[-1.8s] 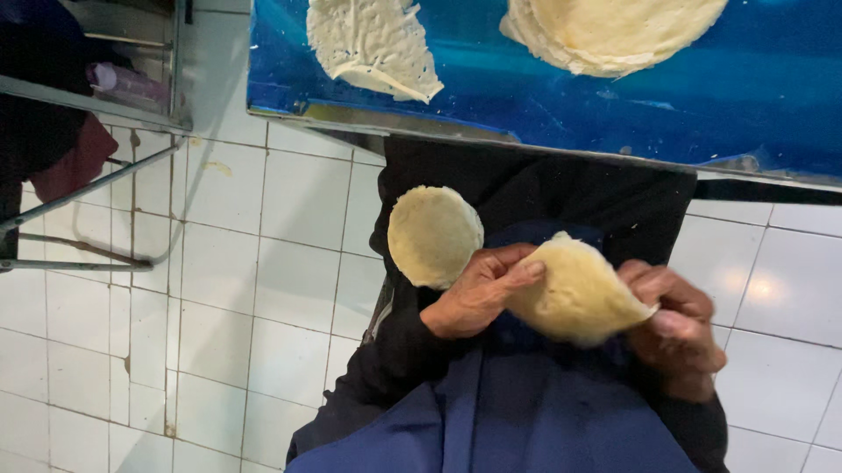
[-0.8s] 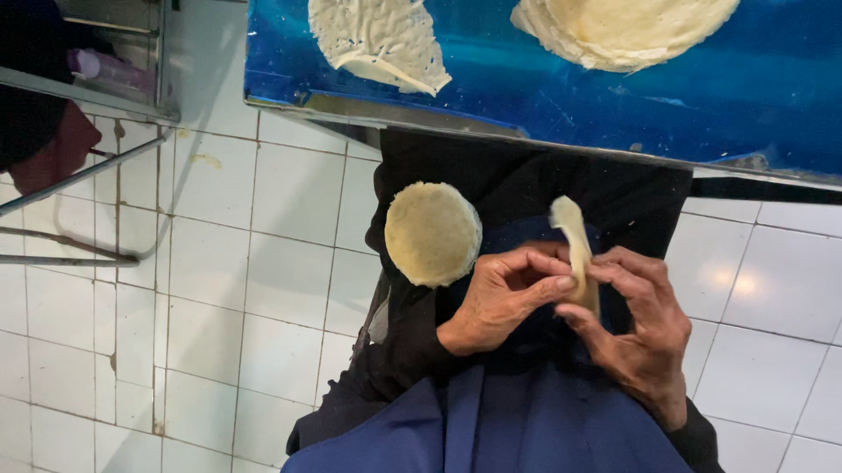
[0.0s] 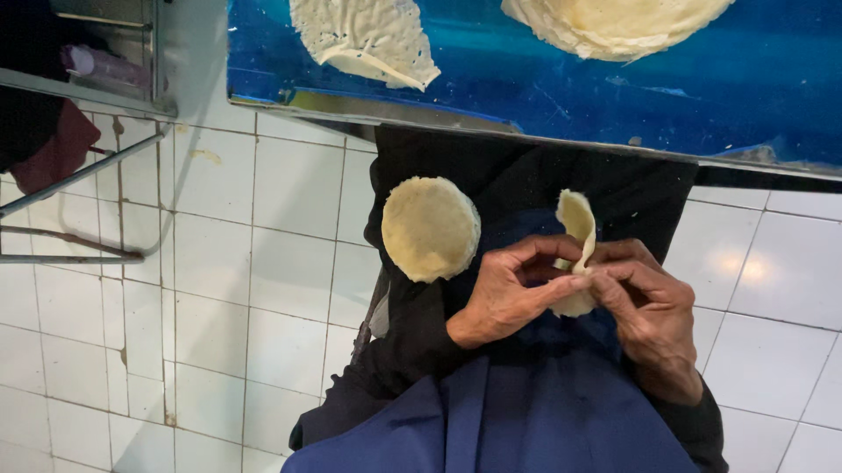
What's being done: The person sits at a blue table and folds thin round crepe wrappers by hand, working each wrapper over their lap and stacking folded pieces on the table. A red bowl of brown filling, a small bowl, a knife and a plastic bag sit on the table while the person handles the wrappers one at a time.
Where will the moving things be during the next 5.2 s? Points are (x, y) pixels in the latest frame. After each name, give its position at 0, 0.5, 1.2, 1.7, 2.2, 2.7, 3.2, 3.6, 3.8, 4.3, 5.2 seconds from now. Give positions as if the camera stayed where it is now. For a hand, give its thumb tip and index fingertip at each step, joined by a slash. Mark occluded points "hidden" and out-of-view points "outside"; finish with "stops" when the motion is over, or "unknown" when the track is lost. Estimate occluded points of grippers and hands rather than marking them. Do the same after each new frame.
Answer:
thin round crepe wrapper: (579, 250) (577, 251) (581, 259) (578, 249) (576, 252) (571, 262) (568, 257) (561, 262) (567, 254) (552, 265) (555, 261)
left hand: (571, 277)/(579, 254) (573, 270)/(578, 252) (575, 278)/(580, 264) (573, 278)/(573, 262) (565, 273)/(571, 260) (562, 266)/(563, 254) (559, 280)/(551, 259) (545, 257)/(545, 247) (544, 270)/(547, 256) (546, 264)/(541, 250) (539, 262)/(540, 241)
right hand: (591, 281)/(585, 271) (588, 279)/(581, 271) (603, 277)/(592, 270) (587, 281)/(593, 264) (594, 276)/(592, 273) (607, 274)/(602, 266) (588, 269)/(588, 259) (592, 269)/(591, 258) (603, 264)/(595, 246) (572, 275)/(576, 262) (588, 263)/(575, 245)

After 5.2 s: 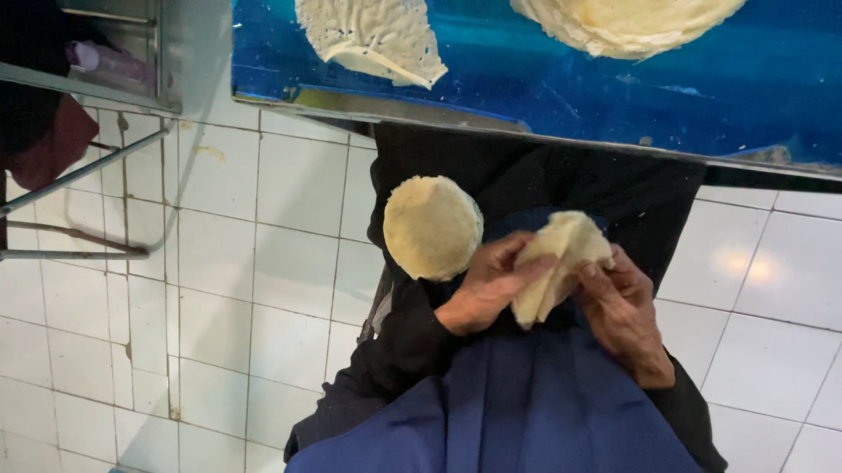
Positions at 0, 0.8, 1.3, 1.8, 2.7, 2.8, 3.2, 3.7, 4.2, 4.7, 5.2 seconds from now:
thin round crepe wrapper: (560, 260) (500, 221) (428, 204) (442, 195) (450, 197) (453, 199) (483, 201) (511, 204) (574, 213) (565, 213) (582, 224)
thin round crepe wrapper: hidden (619, 257) (836, 270) hidden outside outside outside stops
left hand: (544, 261)/(545, 240) (446, 210)/(454, 183) (394, 191)/(407, 165) (406, 180)/(415, 172) (422, 187)/(430, 180) (424, 189)/(432, 178) (456, 191)/(467, 175) (486, 192)/(502, 172) (548, 225)/(580, 190) (568, 229)/(577, 223) (581, 254)/(578, 232)
right hand: (594, 263)/(581, 245) (684, 255)/(672, 246) outside outside outside outside (749, 6)/outside (687, 79)/(708, 39) (574, 246)/(608, 222) (574, 241)/(587, 222) (611, 243)/(594, 234)

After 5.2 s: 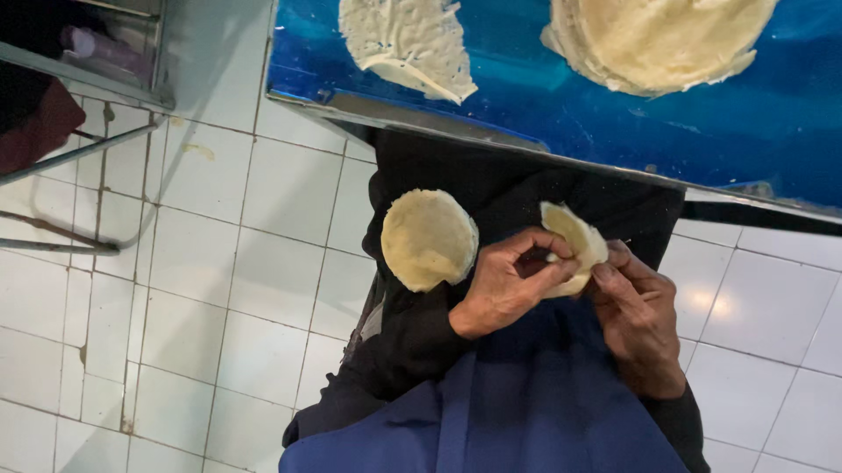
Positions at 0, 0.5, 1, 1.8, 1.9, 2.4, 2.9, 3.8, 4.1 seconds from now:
thin round crepe wrapper: (576, 247) (582, 264) (582, 253) (576, 255) (564, 259) (573, 265) (578, 261) (534, 252) (578, 276)
left hand: (575, 275)/(572, 254) (580, 289)/(570, 264) (578, 283)/(580, 268) (561, 280)/(571, 270) (560, 275)/(567, 265) (543, 260)/(548, 252) (524, 254)/(538, 247) (543, 275)/(546, 259) (562, 293)/(564, 282)
right hand: (602, 266)/(586, 257) (600, 281)/(587, 272) (597, 288)/(586, 277) (595, 283)/(591, 272) (601, 284)/(597, 272) (601, 279)/(599, 273) (619, 277)/(615, 263) (589, 287)/(597, 286) (564, 297)/(579, 270)

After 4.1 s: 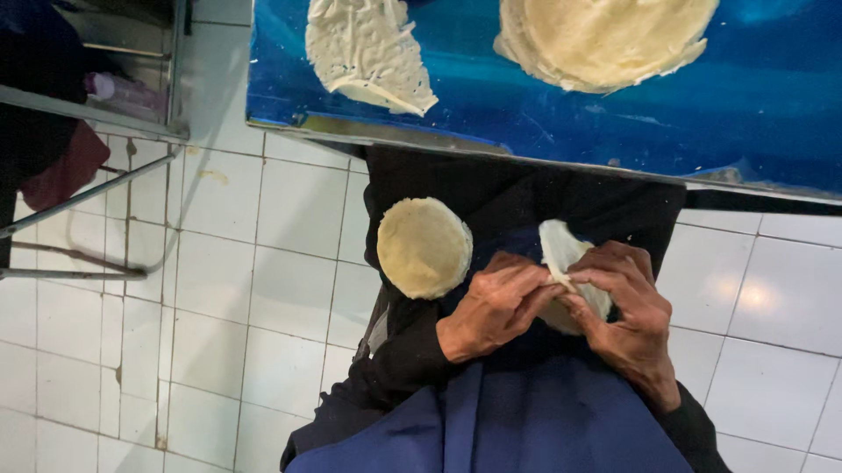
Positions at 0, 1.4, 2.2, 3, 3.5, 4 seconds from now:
thin round crepe wrapper: (571, 273) (547, 285) (553, 275) (543, 281) (505, 271) (497, 269)
left hand: (557, 291)/(557, 280) (544, 279)/(540, 271) (524, 268)/(533, 266) (536, 276)/(536, 267) (499, 258)/(503, 251) (478, 254)/(483, 242)
right hand: (559, 295)/(570, 267) (577, 288)/(573, 273) (586, 272)/(576, 267) (569, 287)/(558, 269) (591, 274)/(577, 248) (616, 274)/(600, 248)

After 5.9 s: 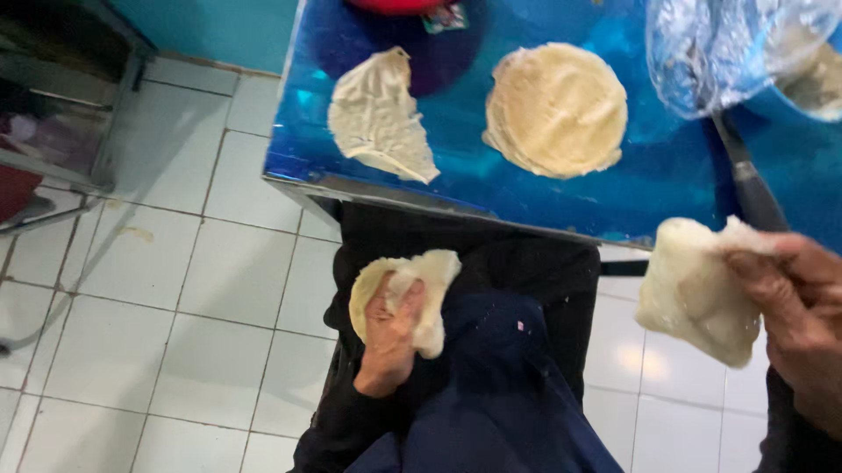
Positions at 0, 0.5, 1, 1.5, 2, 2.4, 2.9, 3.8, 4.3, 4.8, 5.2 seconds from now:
thin round crepe wrapper: (424, 297) (423, 287) (428, 292) (428, 296) (448, 291) (510, 305) (524, 314) (532, 324) (513, 345) (520, 336) (522, 330)
thin round crepe wrapper: (703, 289) (556, 108) (562, 109) (556, 108) (558, 155) stops
left hand: (418, 285)/(422, 274) (422, 273)/(426, 266) (426, 276)/(432, 268) (426, 281)/(432, 274) (442, 285)/(449, 274) (489, 294)/(504, 290) (484, 303)/(508, 298) (528, 348)/(526, 290) (506, 322)/(509, 315) (513, 339)/(500, 295) (522, 361)/(510, 296)
right hand: (738, 256)/(716, 250) (612, 67)/(604, 63) (641, 92)/(665, 55) (581, 163)/(591, 152) (586, 172)/(595, 136) (589, 315)/(585, 280) (575, 320)/(587, 306) (552, 342)/(537, 335) (537, 367)/(520, 350) (564, 350)/(542, 339) (560, 347)/(545, 336)

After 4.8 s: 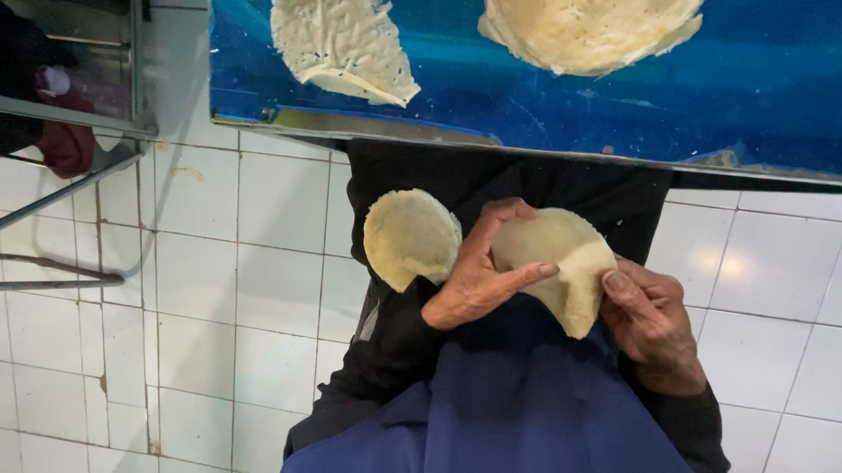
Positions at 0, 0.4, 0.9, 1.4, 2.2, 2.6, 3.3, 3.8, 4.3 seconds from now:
thin round crepe wrapper: (558, 263) (561, 256) (565, 250) (561, 250) (557, 241) (585, 253) (565, 275) (551, 290) (575, 286)
left hand: (548, 268)/(533, 218) (555, 294)/(541, 223) (559, 268)/(557, 245) (553, 259)/(556, 248) (551, 261)/(559, 242) (569, 318)/(574, 300) (557, 312)/(563, 284) (536, 299)/(550, 292) (528, 273)/(527, 257)
right hand: (613, 277)/(587, 263) (606, 275)/(589, 262) (586, 266)/(577, 249) (584, 263)/(567, 257) (564, 286)/(573, 271) (597, 276)/(584, 261) (580, 288)/(582, 270) (578, 277)/(559, 254) (628, 289)/(614, 273)

